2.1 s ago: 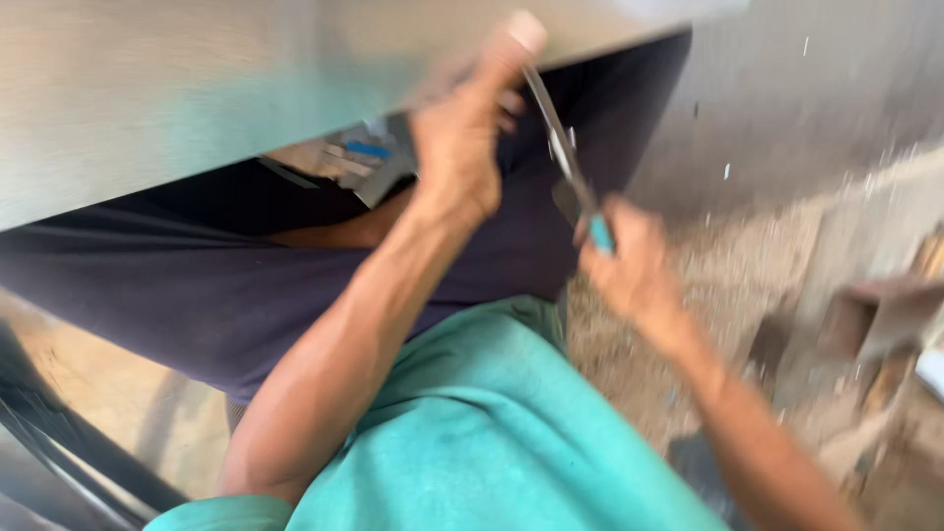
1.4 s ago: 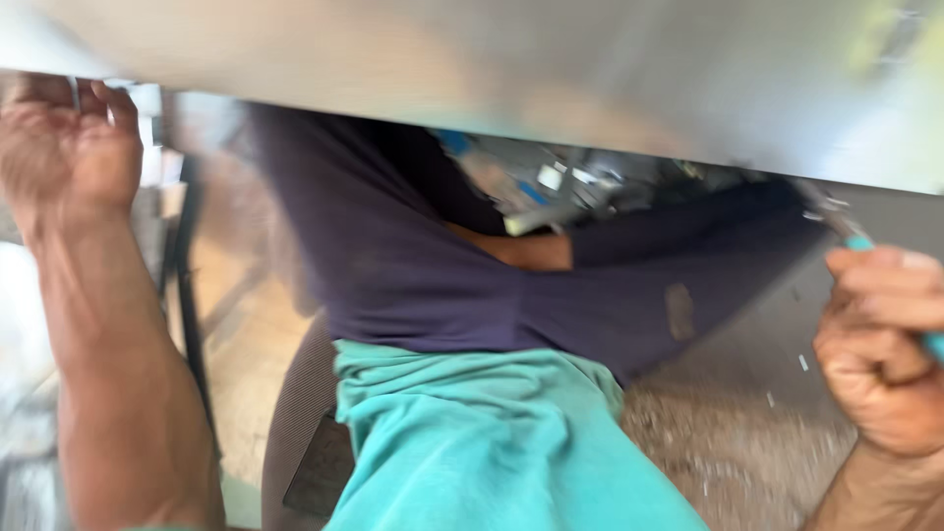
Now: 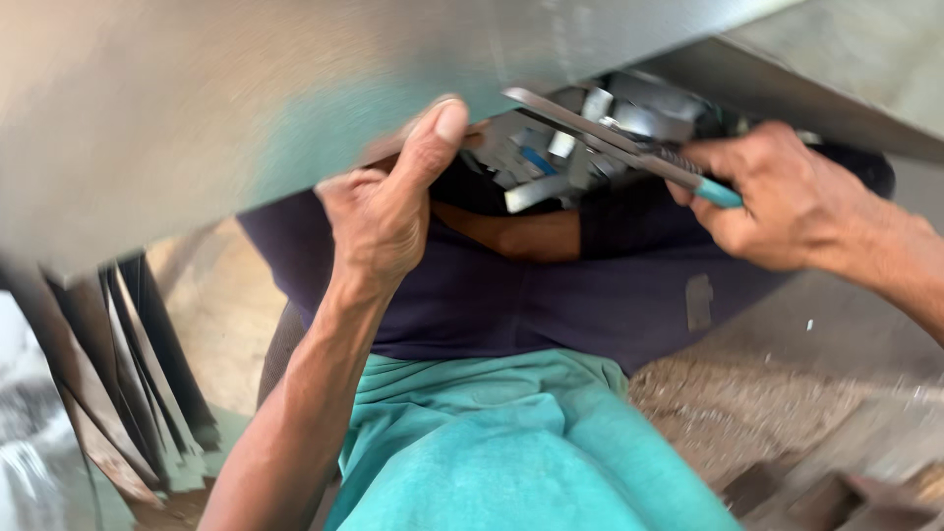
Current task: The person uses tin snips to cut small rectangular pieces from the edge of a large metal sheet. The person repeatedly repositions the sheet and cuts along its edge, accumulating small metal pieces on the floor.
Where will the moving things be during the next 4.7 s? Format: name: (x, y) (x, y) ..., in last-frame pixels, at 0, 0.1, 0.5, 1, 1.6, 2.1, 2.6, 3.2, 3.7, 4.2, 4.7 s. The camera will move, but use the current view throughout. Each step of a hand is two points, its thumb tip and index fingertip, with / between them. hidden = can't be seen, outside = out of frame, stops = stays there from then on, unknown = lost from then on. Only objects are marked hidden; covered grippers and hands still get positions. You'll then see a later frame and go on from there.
large metal sheet: (265, 89) (276, 79) (323, 88) (230, 45) (244, 42) (305, 15) (547, 4) outside outside (528, 42) (664, 92)
teal-handled tin snips: (634, 150) (629, 158) (558, 183) (608, 135) (594, 318) (594, 318) (594, 318) (594, 318) (594, 318) (568, 338) (595, 369)
small brown metal template: (699, 301) (699, 301) (699, 301) (699, 301) (699, 301) (666, 258) (749, 140) (752, 122) (754, 109) (703, 185) (664, 242)
left hand: (468, 117)/(465, 91) (491, 118)/(486, 97) (551, 117)/(555, 90) (499, 33)/(494, 51) (568, 146)/(512, 79) (209, 167)/(198, 138) (627, 166)/(610, 194) (699, 119)/(658, 162) (626, 154)/(612, 175) (620, 154)/(580, 178) (741, 223)/(726, 219)
right hand: (709, 212)/(698, 203) (651, 249)/(631, 226) (529, 306)/(525, 300) (648, 220)/(664, 213) (626, 328)/(639, 318) (657, 276)/(669, 263) (761, 194)/(774, 183) (826, 217)/(817, 197) (783, 163)/(796, 146) (615, 324)/(610, 299) (612, 384)/(611, 365)

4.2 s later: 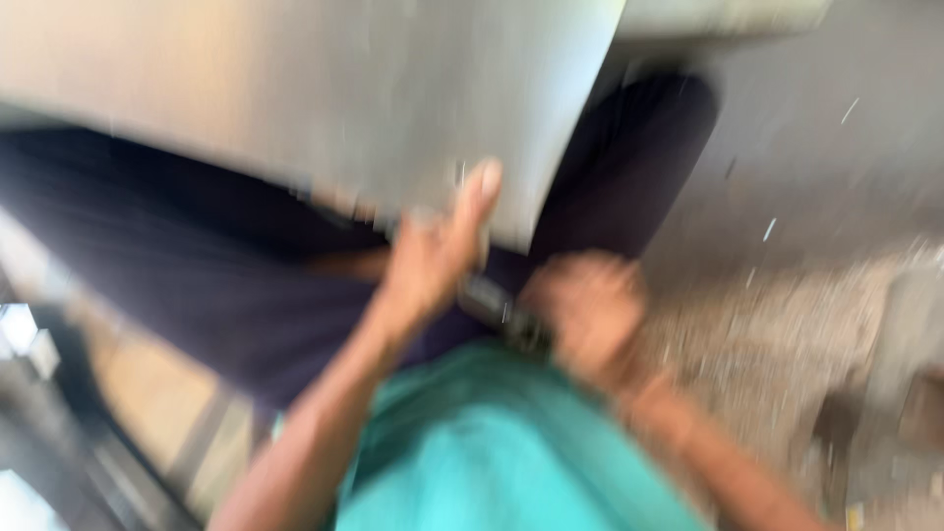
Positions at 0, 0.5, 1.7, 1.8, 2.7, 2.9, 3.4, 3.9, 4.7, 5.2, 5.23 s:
large metal sheet: (339, 89) (483, 70) (435, 81) (415, 97) (348, 116) (341, 116) (314, 95) (260, 111) (238, 79) (160, 143) (152, 154)
teal-handled tin snips: (524, 327) (607, 343) (604, 314) (601, 300) (514, 239) (505, 239) (465, 223) (444, 217) (504, 192) (407, 169) (405, 169)
small brown metal template: (590, 131) (593, 198) stops
rectangular metal offcut strip: hidden hidden hidden hidden hidden hidden (342, 232) (260, 266) hidden hidden hidden
left hand: (462, 143)/(450, 178) (620, 151)/(616, 153) (523, 164)/(510, 154) (325, 149)/(323, 167) (331, 272)/(344, 268) (335, 269)/(350, 274) (357, 267)/(368, 268) (290, 280)/(284, 274) (178, 266)/(195, 249) (156, 322)/(153, 291) (138, 326)/(137, 294)
right hand: (528, 300)/(513, 277) (617, 352)/(608, 334) (617, 343)/(598, 340) (608, 342)/(593, 337) (534, 312)/(503, 290) (516, 301)/(505, 299) (476, 290)/(460, 277) (487, 263)/(486, 262) (534, 271)/(492, 250) (439, 229)/(410, 221) (438, 225)/(415, 220)

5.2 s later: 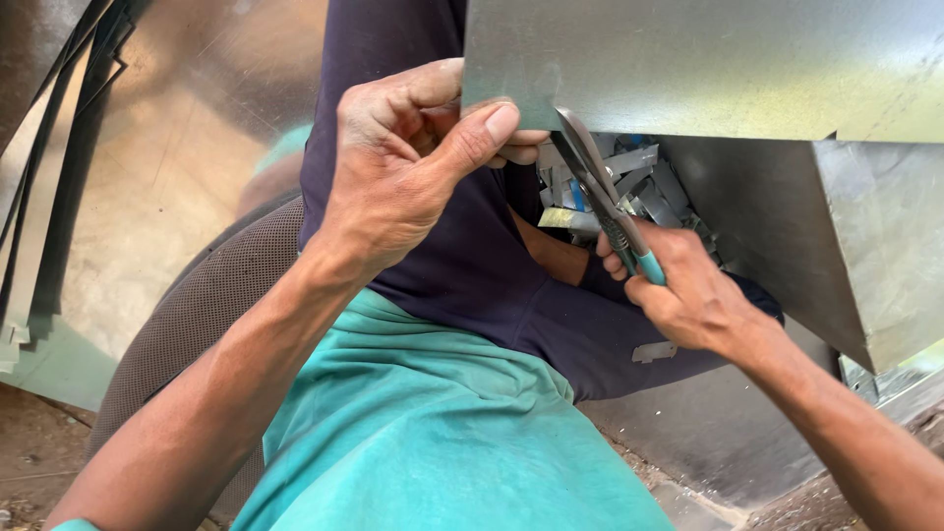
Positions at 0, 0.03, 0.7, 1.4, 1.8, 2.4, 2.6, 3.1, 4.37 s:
large metal sheet: (693, 62) (689, 63) (757, 53) (835, 198) (816, 172) (717, 39) (704, 60) (690, 27) outside
teal-handled tin snips: (608, 207) (606, 204) (678, 311) (674, 333) (691, 319) (638, 222) (642, 224) (615, 273) outside
left hand: (494, 135)/(509, 108) (495, 125)/(509, 100) (756, 240)/(740, 233) (781, 297)/(774, 291) (775, 294)/(767, 291) (666, 139)/(671, 116) (673, 135)/(678, 104) (689, 178)/(669, 156) outside/(901, 272)
right hand: (634, 283)/(608, 251) (636, 280)/(611, 254) (614, 388)/(604, 329) (647, 361)/(637, 342) (638, 342)/(630, 327) (613, 300)/(599, 272) (622, 301)/(609, 278) (600, 347)/(595, 339) (905, 461)/(909, 442)

